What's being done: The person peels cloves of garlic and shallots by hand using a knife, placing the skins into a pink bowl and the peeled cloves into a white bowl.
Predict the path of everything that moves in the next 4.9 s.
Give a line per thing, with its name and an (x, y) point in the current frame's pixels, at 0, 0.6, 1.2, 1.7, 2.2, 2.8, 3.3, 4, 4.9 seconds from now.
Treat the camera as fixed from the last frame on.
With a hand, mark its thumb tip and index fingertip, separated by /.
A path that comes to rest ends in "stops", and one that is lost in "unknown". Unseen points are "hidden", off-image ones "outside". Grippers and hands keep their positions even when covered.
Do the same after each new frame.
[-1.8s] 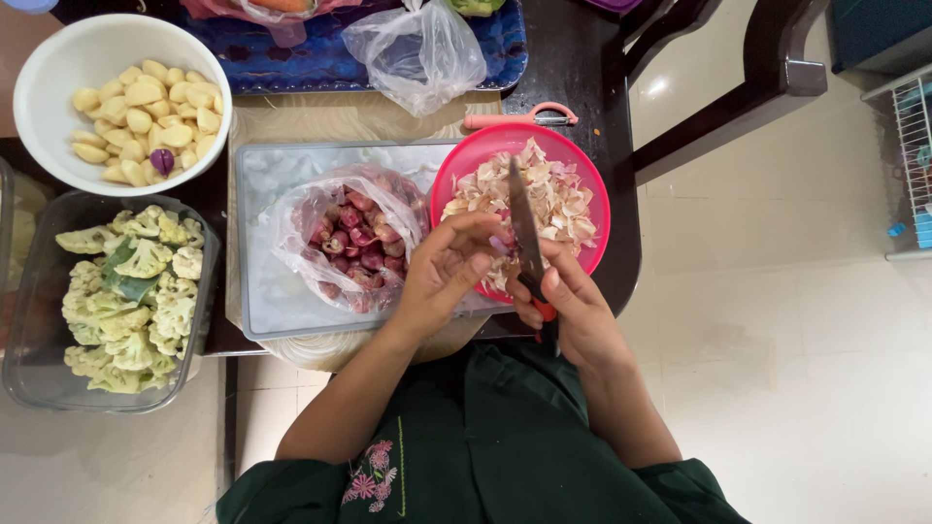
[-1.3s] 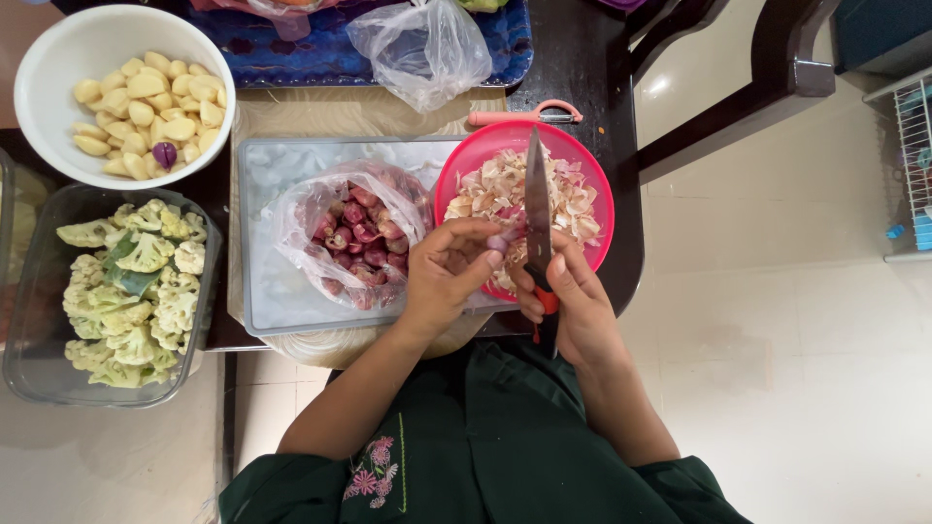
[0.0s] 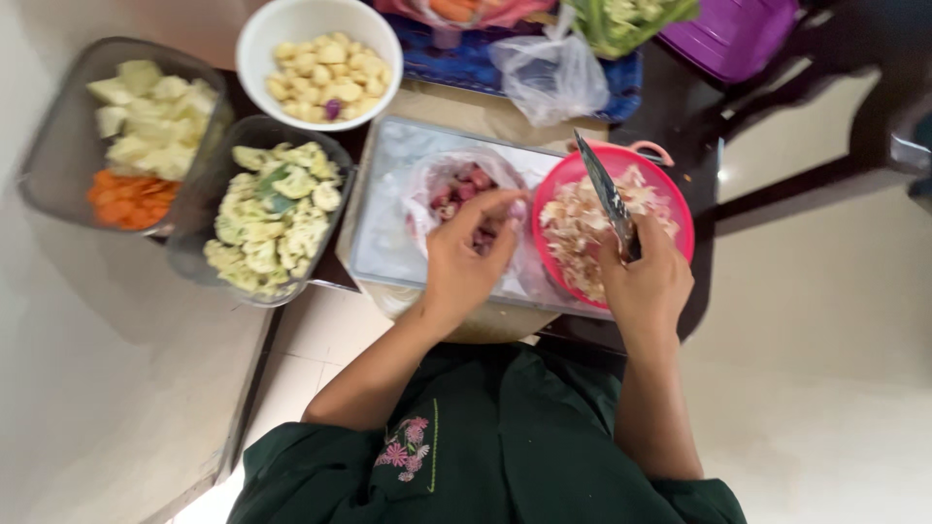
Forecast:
knife with red and black handle: (619, 218) (608, 224) (627, 242) (637, 262) (604, 282) (591, 291) (594, 271) (636, 241) (584, 284)
small purple shallot: (517, 211) (335, 74) stops
round reddish-purple shallot: hidden hidden hidden (575, 228) (590, 250) (584, 255) (589, 267) (596, 256) (580, 255)
left hand: (518, 226)/(520, 193) (476, 192)/(479, 175) (496, 174)/(483, 153) (581, 243)/(587, 200) (585, 265)/(586, 237) (576, 273)/(588, 248) (605, 274)/(613, 250) (588, 270)/(602, 236) (566, 264)/(578, 235)
right hand: (604, 234)/(624, 227) (599, 246)/(621, 224) (622, 269)/(649, 238) (636, 290)/(638, 240) (620, 307)/(621, 251) (600, 309)/(605, 260) (609, 299)/(607, 266) (645, 271)/(644, 234) (591, 307)/(600, 256)

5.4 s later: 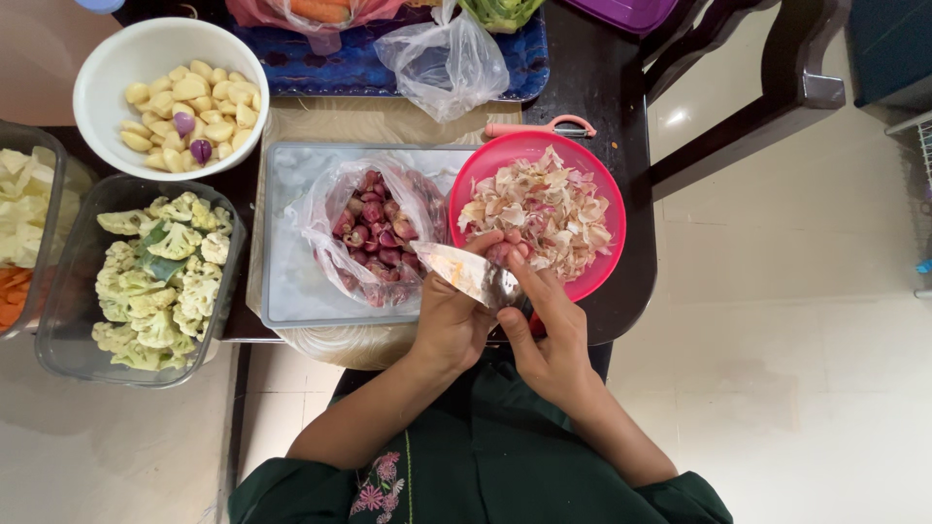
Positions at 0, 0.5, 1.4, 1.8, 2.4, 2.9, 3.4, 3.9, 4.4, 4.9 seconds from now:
knife with red and black handle: (497, 290) (507, 271) (541, 234) (544, 234) (503, 268) (522, 279) (517, 283) (553, 273) (523, 279) (546, 267)
round reddish-purple shallot: (501, 255) (500, 261) (499, 237) (496, 223) (491, 253) (507, 250) (514, 257) stops
left hand: (489, 268)/(499, 236) (495, 263)/(498, 233) (496, 255)/(496, 211) (495, 245)/(496, 201) (494, 261)/(499, 238) (507, 263)/(508, 227) (501, 267)/(512, 239) (516, 269)/(528, 237) stops
right hand: (500, 308)/(514, 252) (519, 299)/(524, 254) (548, 257)/(550, 214) (557, 266)/(554, 217) (517, 297)/(516, 251) (542, 298)/(528, 249) (531, 307)/(531, 258) (577, 287)/(538, 261) (535, 301)/(536, 248) (568, 285)/(539, 253)

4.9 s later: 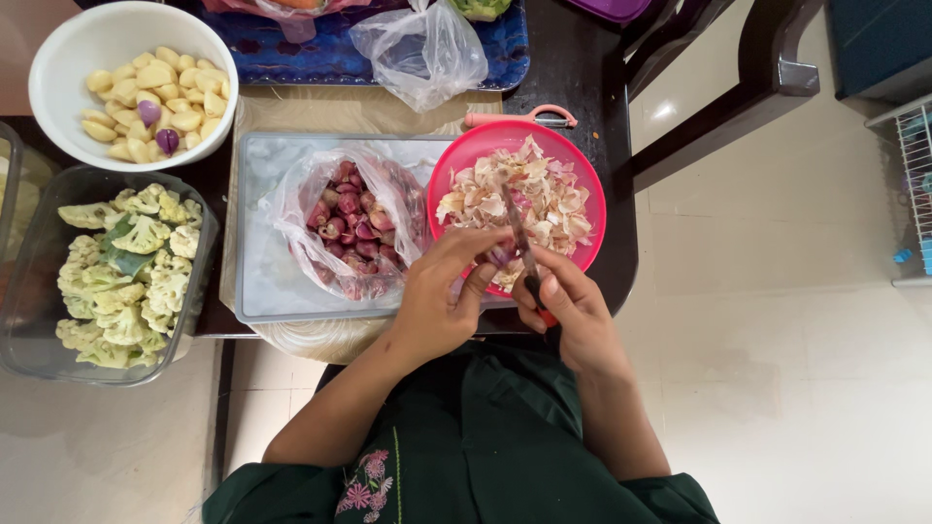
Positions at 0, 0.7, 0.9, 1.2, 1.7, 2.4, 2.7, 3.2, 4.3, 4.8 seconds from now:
knife with red and black handle: (529, 262) (521, 279) (529, 265) (541, 248) (521, 274) (532, 261) (550, 225) (507, 260) (528, 250) (539, 250)
round reddish-purple shallot: (499, 255) (495, 253) (496, 253) (499, 253) (500, 242) (502, 243) (496, 238) (491, 247) (492, 235) (493, 235)
left hand: (490, 264)/(506, 230) (483, 259)/(492, 234) (485, 257)/(495, 235) (490, 254)/(500, 229) (484, 252)/(488, 216) (500, 259)/(504, 223) (492, 252)/(497, 219) (488, 256)/(490, 228) (477, 239)/(491, 213) (488, 251)/(484, 210)
right hand: (550, 280)/(522, 247) (536, 285)/(514, 255) (551, 273)/(522, 247) (561, 256)/(532, 229) (534, 283)/(513, 245) (543, 256)/(530, 222) (556, 242)/(552, 204) (521, 283)/(514, 237) (544, 260)/(520, 232) (547, 254)/(538, 211)

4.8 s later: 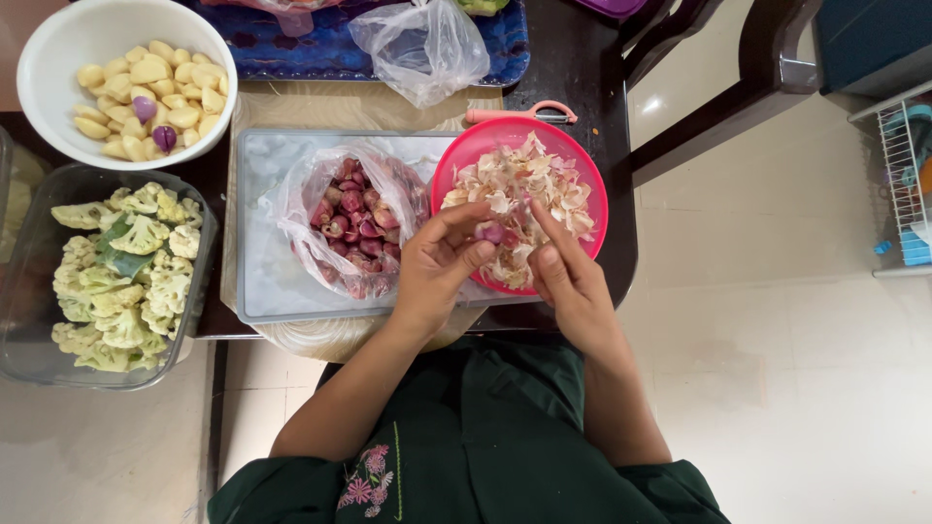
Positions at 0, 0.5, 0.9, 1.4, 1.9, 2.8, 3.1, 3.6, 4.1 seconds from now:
knife with red and black handle: (539, 247) (498, 265) (499, 259) (497, 267) (523, 247) (498, 258) (518, 261) (550, 226) (500, 221)
round reddish-purple shallot: (492, 233) (481, 244) (482, 244) (483, 245) (494, 251) (484, 233) (487, 235) (490, 234) (442, 209)
left hand: (488, 249)/(482, 207) (490, 261)/(466, 197) (493, 262)/(455, 203) (492, 260)/(454, 207) (491, 265)/(470, 211) (484, 256)/(477, 222) (490, 254)/(486, 224) (483, 246)/(492, 204) (445, 225)/(435, 192)
right hand: (547, 251)/(537, 208) (512, 287)/(509, 236) (518, 285)/(511, 243) (517, 291)/(508, 241) (546, 268)/(526, 230) (512, 282)/(506, 232) (528, 270)/(510, 236) (562, 242)/(545, 206) (513, 235)/(509, 188)

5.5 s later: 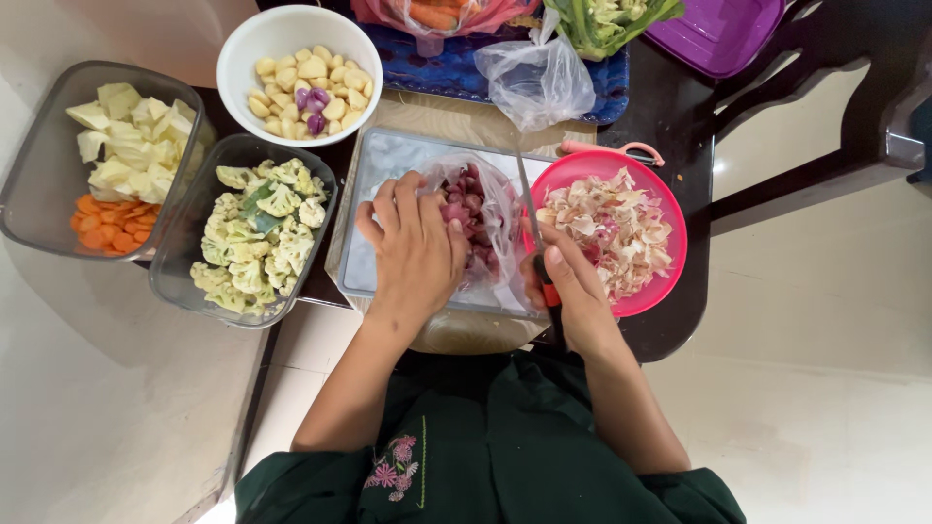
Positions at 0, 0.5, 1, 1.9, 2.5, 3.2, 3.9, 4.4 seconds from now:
knife with red and black handle: (537, 250) (530, 227) (518, 223) (561, 279) (619, 290) (636, 239) (589, 275) (597, 276)
pinkish-red shallot: hidden (484, 243) (472, 233) (543, 265) (593, 261) (591, 267) (573, 261) (570, 254)
left hand: (454, 227)/(437, 197) (475, 257)/(469, 222) (454, 240)/(455, 213) (541, 271)/(541, 247) (583, 264)/(593, 245) (582, 279)/(586, 254) (567, 267)/(560, 240) (564, 268)/(565, 240)
right hand: (553, 251)/(526, 227) (502, 244)/(496, 229) (501, 238)/(498, 208) (570, 304)/(567, 256) (635, 299)/(617, 273) (646, 267)/(642, 231) (602, 292)/(593, 253) (617, 287)/(591, 258)

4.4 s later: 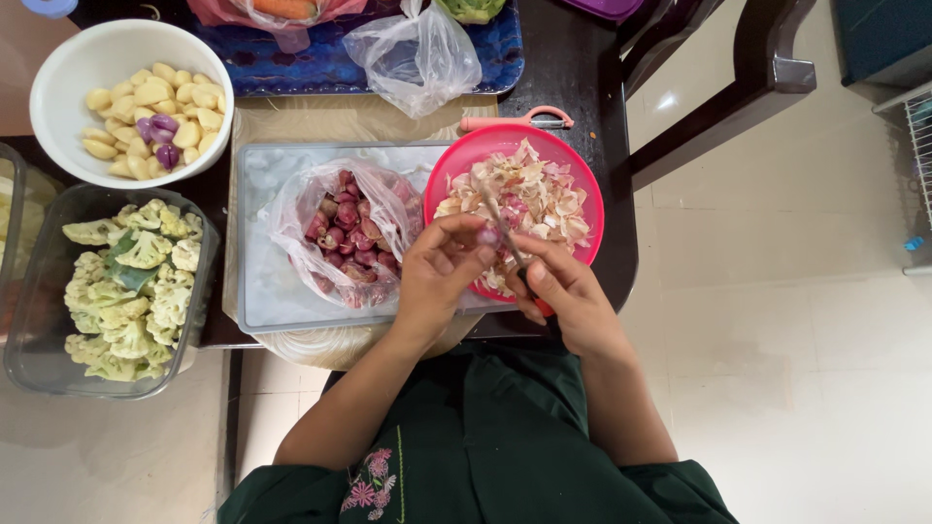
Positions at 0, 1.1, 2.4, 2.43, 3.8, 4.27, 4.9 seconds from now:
knife with red and black handle: (515, 258) (518, 252) (526, 232) (524, 231) (506, 268) (495, 235) (487, 258)
pinkish-red shallot: (488, 237) (491, 234) (481, 238) (480, 239) (483, 250) (485, 254) (457, 236)
left hand: (485, 253)/(480, 224) (481, 251)/(486, 216) (469, 248)/(475, 216) (468, 248)/(475, 216) (471, 258)/(474, 232) (473, 259)/(483, 224) (459, 245)/(435, 196)
right hand: (536, 266)/(508, 238) (534, 264)/(506, 236) (539, 246)/(519, 212) (538, 246)/(519, 211) (519, 271)/(496, 238) (516, 259)/(508, 221) (507, 280)/(506, 218)

